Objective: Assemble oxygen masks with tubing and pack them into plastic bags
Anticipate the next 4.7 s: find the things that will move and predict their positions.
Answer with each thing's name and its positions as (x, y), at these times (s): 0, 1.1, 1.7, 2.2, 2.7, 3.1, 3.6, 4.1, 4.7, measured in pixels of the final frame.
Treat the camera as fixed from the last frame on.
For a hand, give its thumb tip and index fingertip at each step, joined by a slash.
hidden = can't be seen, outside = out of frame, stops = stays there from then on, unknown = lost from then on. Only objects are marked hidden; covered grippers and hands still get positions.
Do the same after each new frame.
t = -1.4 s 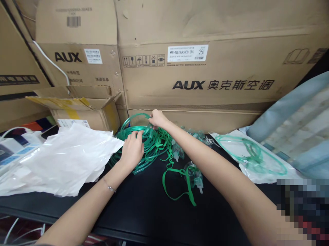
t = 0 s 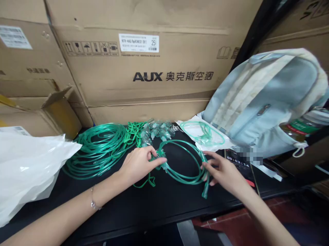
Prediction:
coiled green oxygen tube: (181, 163) (171, 169) (162, 170) (155, 172) (155, 173) (154, 175) (153, 177) (153, 178) (153, 172)
clear oxygen mask with green strap: (160, 160) (135, 166) (141, 142) (141, 146) (140, 149) (140, 150) (140, 152) stops
left hand: (164, 156)/(156, 158) (128, 164)/(134, 161) (143, 145)/(139, 138) (142, 149)/(136, 139) (145, 151)/(138, 141) (145, 150)/(138, 145) (146, 150)/(140, 147) (148, 151)/(143, 149) (147, 154)/(147, 147)
right hand: (202, 162)/(199, 152) (198, 163)/(197, 153) (163, 158)/(170, 163) (156, 153)/(161, 160) (155, 155)/(160, 162) (153, 158)/(157, 167) (151, 159)/(156, 167) (150, 160)/(154, 168) (154, 156)/(157, 164)

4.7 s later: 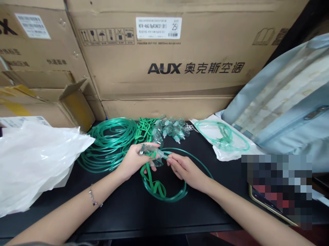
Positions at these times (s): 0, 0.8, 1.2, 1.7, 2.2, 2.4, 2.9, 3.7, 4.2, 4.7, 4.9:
coiled green oxygen tube: (166, 176) (165, 179) (163, 185) stops
clear oxygen mask with green strap: (154, 154) (157, 159) (165, 152) (164, 159) stops
white and clear plastic bag: hidden hidden hidden hidden hidden hidden hidden (0, 167) (5, 160) (123, 139) (177, 130)
left hand: (160, 155)/(160, 147) (161, 158)/(163, 149) (158, 153)/(153, 139) (156, 160)/(157, 157) (132, 195)/(140, 165) (135, 196)/(141, 167) (136, 195)/(143, 167) (91, 165)/(82, 145) (63, 160)/(60, 155) unknown
right hand: (167, 158)/(170, 168) (168, 161)/(171, 170) (176, 163)/(186, 173) (176, 170)/(186, 177) (194, 192)/(183, 166) (191, 192)/(179, 170) (191, 191)/(179, 170) (211, 183)/(192, 166) (205, 182)/(190, 169) (207, 172)/(201, 140) (207, 145)/(216, 117)

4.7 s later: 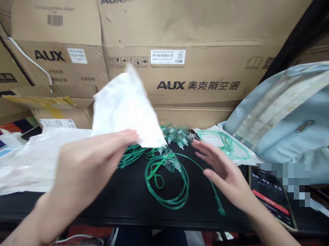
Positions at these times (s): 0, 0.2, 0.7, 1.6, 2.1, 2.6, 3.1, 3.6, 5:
coiled green oxygen tube: (168, 181) (168, 181) (168, 181) (168, 181) (166, 188) (166, 187) stops
clear oxygen mask with green strap: (170, 161) (170, 161) (170, 161) (168, 166) (168, 168) (169, 167) (170, 166) stops
white and clear plastic bag: (139, 138) (181, 133) (197, 158) (210, 144) (215, 155) stops
right hand: (204, 168)/(199, 143) (204, 146)/(213, 126) (207, 163)/(200, 144) (207, 151)/(196, 142) (227, 207)/(213, 197) (183, 214)/(176, 214) (162, 203)/(159, 198) (167, 203)/(158, 200) (167, 185)/(165, 174)

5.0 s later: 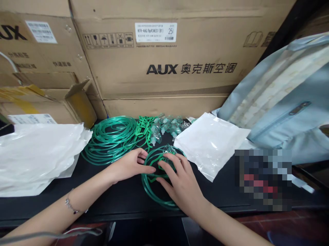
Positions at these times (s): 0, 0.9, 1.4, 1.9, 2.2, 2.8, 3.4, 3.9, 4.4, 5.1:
coiled green oxygen tube: (161, 178) (164, 174) (162, 178) (158, 179) (157, 177) (162, 174) (157, 172) (159, 171) (157, 169) (161, 168)
clear oxygen mask with green strap: (166, 157) (165, 161) (158, 162) (152, 162) (153, 159) (153, 156) (153, 156) (160, 154) (157, 157) (156, 159)
white and clear plastic bag: (210, 143) (210, 143) (210, 143) (209, 143) (208, 141) (180, 138) (191, 133) (187, 136) (183, 136) (169, 136)
left hand: (157, 170)/(149, 158) (159, 163)/(156, 145) (159, 160)/(160, 150) (157, 160)/(155, 147) (156, 157)/(155, 141) (149, 153)/(152, 133) (157, 152)/(155, 140) (166, 155)/(165, 147) (164, 148)/(159, 145) (149, 145)/(154, 150)
right hand: (161, 176)/(158, 166) (167, 177)/(165, 154) (161, 179)/(160, 156) (181, 164)/(177, 153) (195, 156)/(190, 155) (181, 150)/(175, 150) (179, 147)/(175, 147) (176, 146)/(172, 147) (164, 184)/(160, 159) (171, 186)/(165, 183)

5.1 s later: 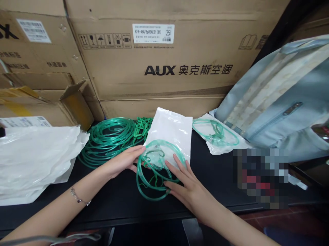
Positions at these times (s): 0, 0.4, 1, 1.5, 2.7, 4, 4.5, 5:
coiled green oxygen tube: (160, 169) (163, 164) (161, 157) (161, 154) (155, 148) (172, 136) (176, 149) (178, 136)
clear oxygen mask with green strap: (156, 161) (159, 155) (158, 149) (157, 149) (155, 142) (164, 131) (172, 144) (172, 133)
white and clear plastic bag: (169, 138) (161, 135) (161, 131) (161, 132) (163, 125) (183, 123) (179, 145) (178, 144)
left hand: (148, 147)/(153, 151) (148, 153)/(153, 158) (150, 167)/(158, 159) (155, 152)/(153, 151) (151, 149)/(150, 138) (167, 135)/(165, 127) (149, 150)/(154, 140) (164, 159)/(174, 158)
right hand: (171, 188)/(165, 185) (181, 171)/(173, 171) (177, 166)/(171, 166) (175, 168)/(170, 168) (168, 147)/(160, 141) (162, 143)/(154, 141) (185, 135)/(182, 141) (171, 141)/(166, 147)

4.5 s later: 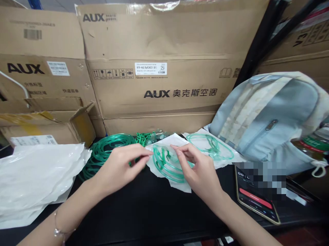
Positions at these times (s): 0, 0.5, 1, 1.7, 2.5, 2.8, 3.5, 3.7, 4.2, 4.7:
coiled green oxygen tube: (171, 163) (173, 152) (184, 149) (174, 187) (164, 193) (164, 191) (158, 183) (156, 181) (159, 181) (160, 186)
clear oxygen mask with green strap: (168, 159) (168, 149) (178, 147) (169, 184) (161, 182) (164, 183) (159, 178) (157, 177) (160, 176) (160, 178)
white and clear plastic bag: (174, 160) (173, 159) (177, 154) (170, 191) (162, 190) (165, 185) (159, 182) (156, 180) (159, 180) (160, 185)
left hand: (147, 165)/(152, 155) (161, 174)/(170, 172) unknown
right hand: (179, 151)/(176, 156) (166, 157)/(162, 162) (159, 173)/(152, 173) (169, 208)/(156, 187) (164, 156)/(157, 149) (164, 152)/(161, 152) (170, 151)/(167, 156) (169, 155)/(165, 155) (173, 157)/(172, 152) (183, 181)/(177, 169)

